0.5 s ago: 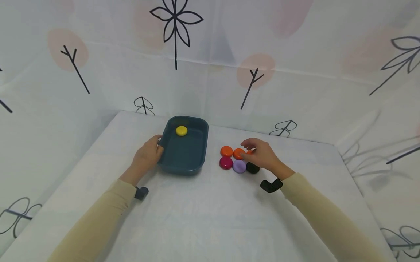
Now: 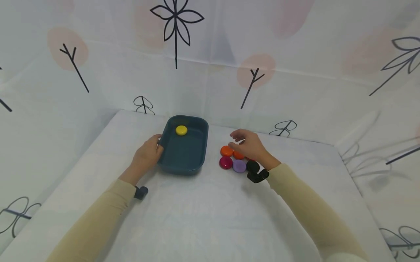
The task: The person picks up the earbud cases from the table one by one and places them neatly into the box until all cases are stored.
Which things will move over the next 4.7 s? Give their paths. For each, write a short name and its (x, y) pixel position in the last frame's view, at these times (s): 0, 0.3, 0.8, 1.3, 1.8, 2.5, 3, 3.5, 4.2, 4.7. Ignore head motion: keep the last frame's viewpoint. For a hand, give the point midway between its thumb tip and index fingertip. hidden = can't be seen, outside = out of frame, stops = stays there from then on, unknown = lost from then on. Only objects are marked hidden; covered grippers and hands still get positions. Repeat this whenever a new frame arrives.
right hand: (236, 141) (226, 137) (209, 125) (195, 121) (186, 123) (186, 127) (186, 128) (183, 127) stops

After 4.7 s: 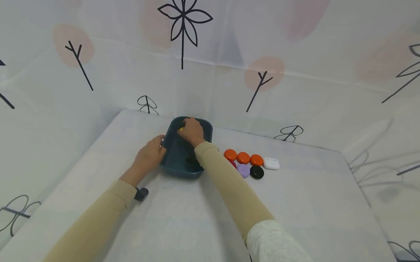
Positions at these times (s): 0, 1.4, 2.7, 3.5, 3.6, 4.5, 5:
yellow round earbud case: (182, 130) (182, 131) (196, 134) (225, 142) (229, 144) (273, 167) (273, 171)
right hand: (186, 127) (187, 132) (199, 134) (228, 143) (233, 144) (278, 167) (278, 171)

